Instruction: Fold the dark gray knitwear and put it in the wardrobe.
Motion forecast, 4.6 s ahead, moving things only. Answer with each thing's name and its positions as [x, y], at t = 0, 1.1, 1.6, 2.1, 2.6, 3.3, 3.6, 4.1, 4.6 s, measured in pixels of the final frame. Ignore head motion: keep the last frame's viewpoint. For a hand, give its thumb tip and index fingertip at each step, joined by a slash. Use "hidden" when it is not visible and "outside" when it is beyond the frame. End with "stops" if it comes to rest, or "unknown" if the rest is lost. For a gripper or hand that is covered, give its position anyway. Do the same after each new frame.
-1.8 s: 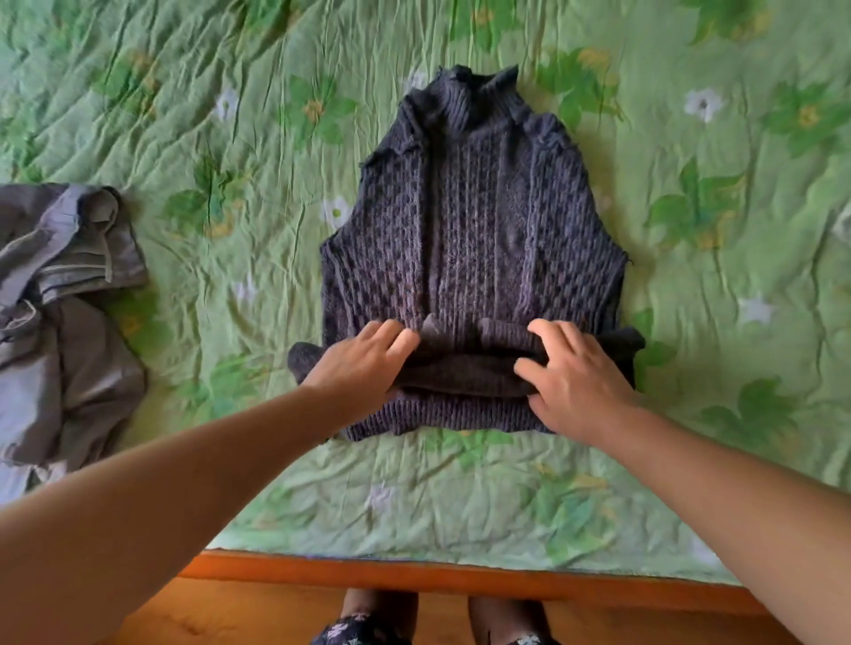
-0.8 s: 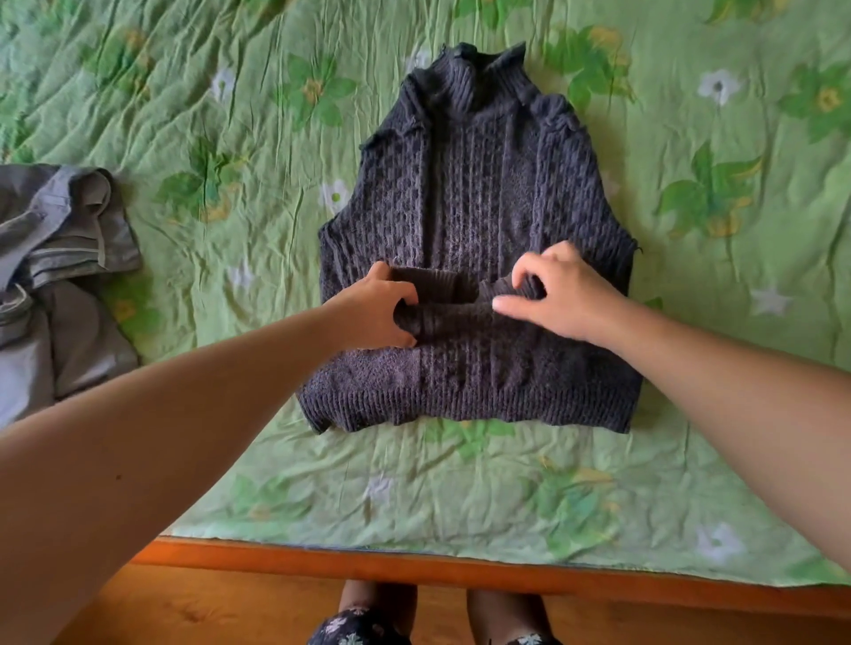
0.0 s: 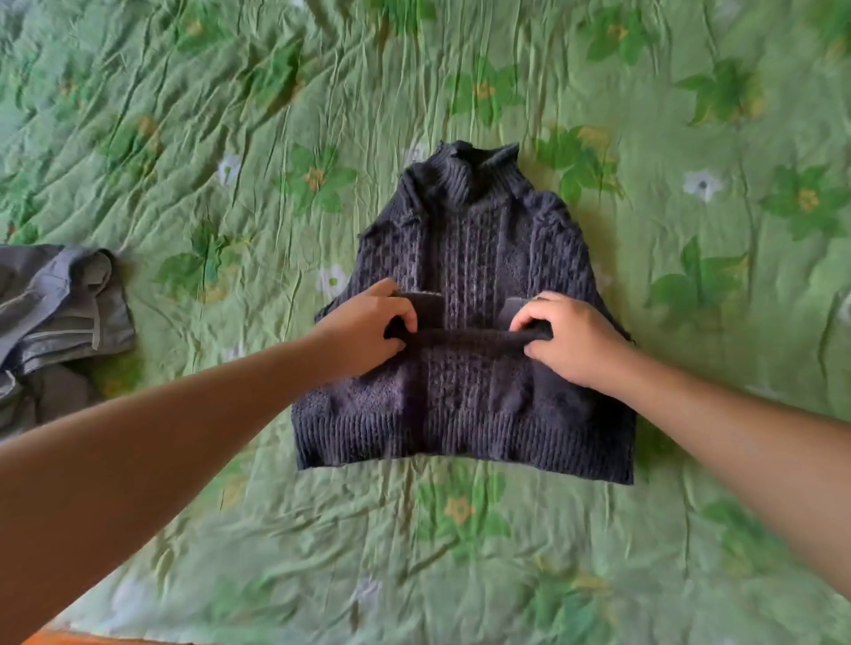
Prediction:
dark gray knit sweater: [465, 319] [470, 276] [473, 234] [473, 239] [470, 300] stops
left hand: [397, 342]/[410, 330] [414, 306]/[403, 234] [320, 71]/[339, 26] [348, 296]/[345, 300] [319, 420]/[311, 420] [423, 312]/[412, 263] [424, 299]/[411, 246] [421, 262]/[404, 213] [476, 424]/[471, 442]
right hand: [531, 350]/[512, 338] [515, 310]/[532, 251] [603, 81]/[628, 38] [595, 313]/[608, 315] [614, 429]/[622, 413] [476, 302]/[496, 250] [482, 278]/[497, 230] [482, 252]/[502, 205] [463, 204]/[468, 158]

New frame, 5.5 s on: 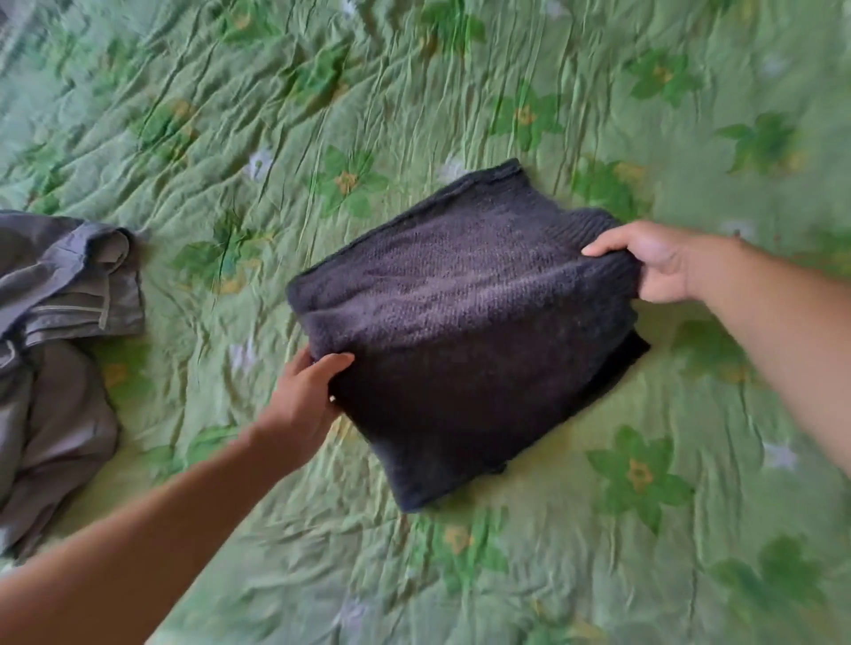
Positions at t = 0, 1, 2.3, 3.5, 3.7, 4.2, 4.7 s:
left hand: [354, 365]/[357, 341] [334, 377]/[331, 363] [388, 304]/[346, 259] unknown
right hand: [585, 258]/[570, 257] [569, 406]/[587, 412] [564, 323]/[620, 301] unknown

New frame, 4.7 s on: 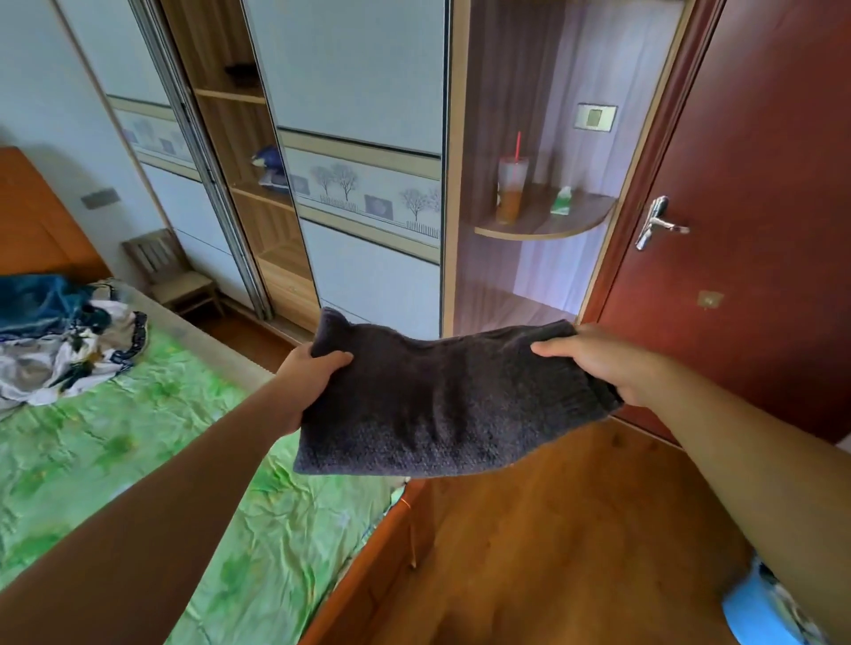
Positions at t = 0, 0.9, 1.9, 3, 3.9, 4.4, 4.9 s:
dark gray knit sweater: [449, 399] [374, 243] [244, 186] [181, 97] [229, 49] [249, 27] [257, 41]
left hand: [354, 351]/[348, 351] [313, 234]/[307, 241] [193, 174]/[191, 181] [148, 75]/[143, 83] [219, 32]/[224, 43] [228, 12]/[234, 18] [234, 33]/[237, 34]
right hand: [525, 343]/[533, 347] [402, 213]/[408, 221] [265, 156]/[272, 158] [207, 74]/[212, 73] [270, 38]/[275, 34] [290, 12]/[303, 6] [289, 18]/[295, 13]

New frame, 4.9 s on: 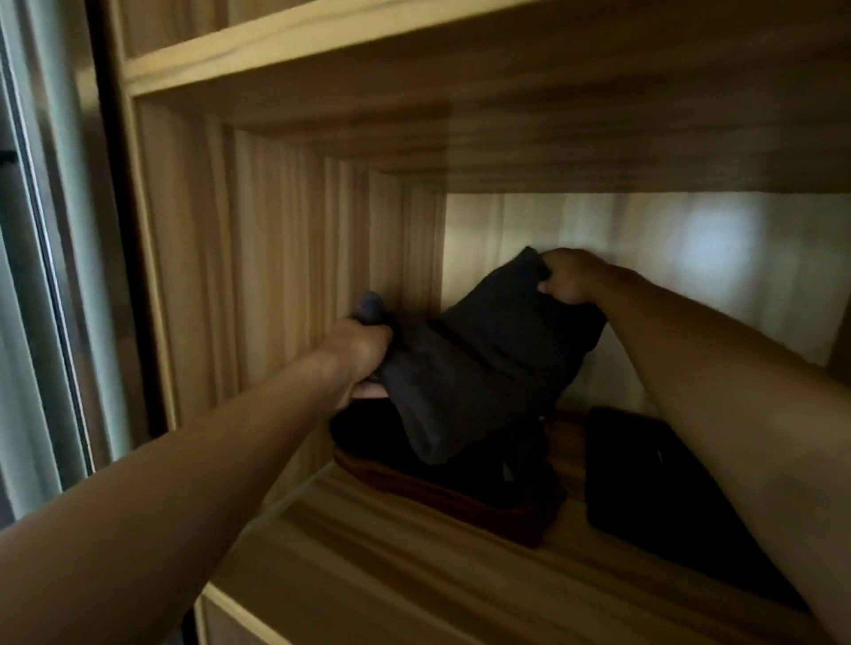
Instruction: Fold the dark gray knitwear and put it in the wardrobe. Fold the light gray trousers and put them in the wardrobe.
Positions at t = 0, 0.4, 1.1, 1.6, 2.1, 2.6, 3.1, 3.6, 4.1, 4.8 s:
dark gray knit sweater: [476, 362] [443, 403] [452, 389] [454, 397] [442, 408] [414, 465] [414, 465] [414, 465] hidden hidden
left hand: [388, 331]/[391, 329] [379, 401]/[354, 431] [454, 383]/[443, 367] [434, 369]/[435, 361] [413, 386]/[413, 376] [430, 485]/[413, 447] [638, 633]/[624, 606] unknown
right hand: [536, 287]/[538, 273] [474, 332]/[472, 301] [457, 361]/[475, 345] [447, 367]/[458, 378] [449, 411]/[475, 387] [547, 555]/[561, 513] outside unknown

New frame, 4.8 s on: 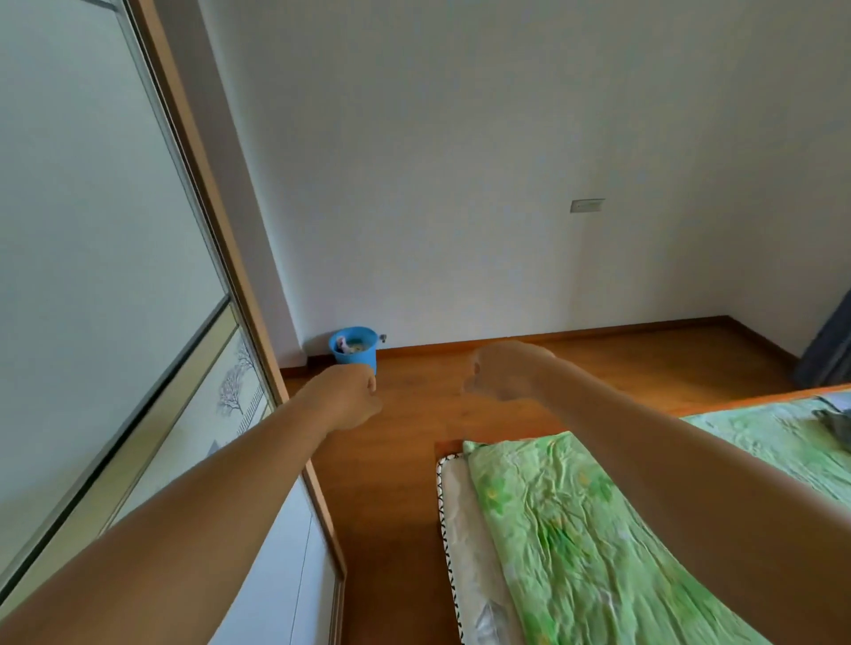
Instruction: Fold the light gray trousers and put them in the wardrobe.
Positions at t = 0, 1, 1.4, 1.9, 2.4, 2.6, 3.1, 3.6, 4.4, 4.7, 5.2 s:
light gray trousers: [838, 420] [838, 420] [838, 420] [838, 420] [838, 420] [838, 420] [838, 420] [838, 420] [838, 420] [838, 420] outside
left hand: [376, 395]/[374, 401] [428, 283]/[426, 285] [448, 259]/[447, 260] [463, 245]/[463, 246] [541, 249]/[542, 249] [588, 248]/[590, 248] [690, 257]/[694, 257] [784, 272]/[790, 276] outside outside outside
right hand: [466, 382]/[481, 379] [477, 287]/[486, 291] [488, 267]/[496, 272] [492, 241]/[499, 245] [566, 256]/[574, 264] [612, 260]/[620, 268] [709, 273]/[714, 280] [796, 293]/[800, 299] outside outside outside

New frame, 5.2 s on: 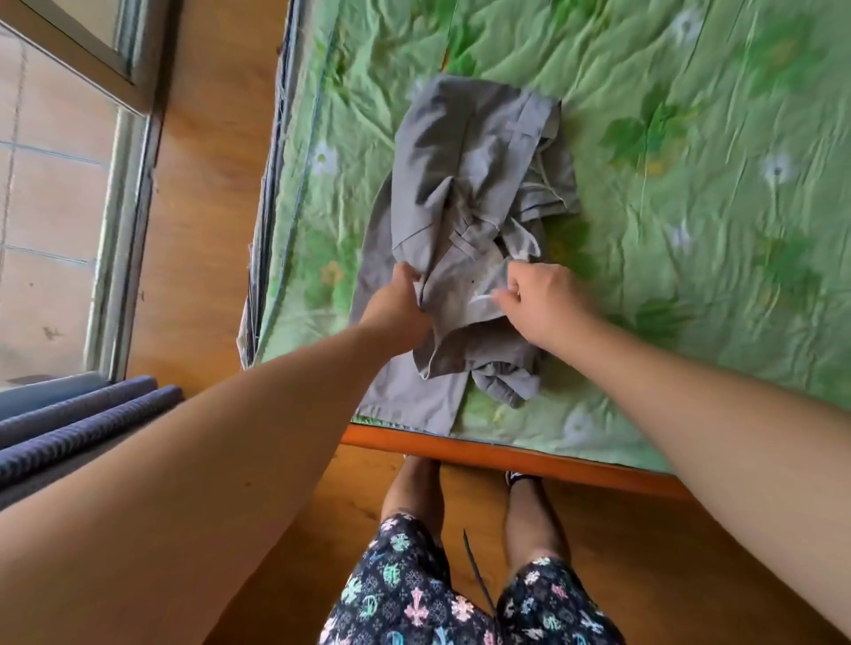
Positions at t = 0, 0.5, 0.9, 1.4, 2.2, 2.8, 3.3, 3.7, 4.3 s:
light gray trousers: [463, 253] [474, 266] [582, 308] hidden hidden hidden hidden hidden hidden
left hand: [423, 318]/[414, 282] [439, 246]/[453, 231] unknown
right hand: [499, 289]/[518, 295] [584, 316]/[581, 287] outside unknown

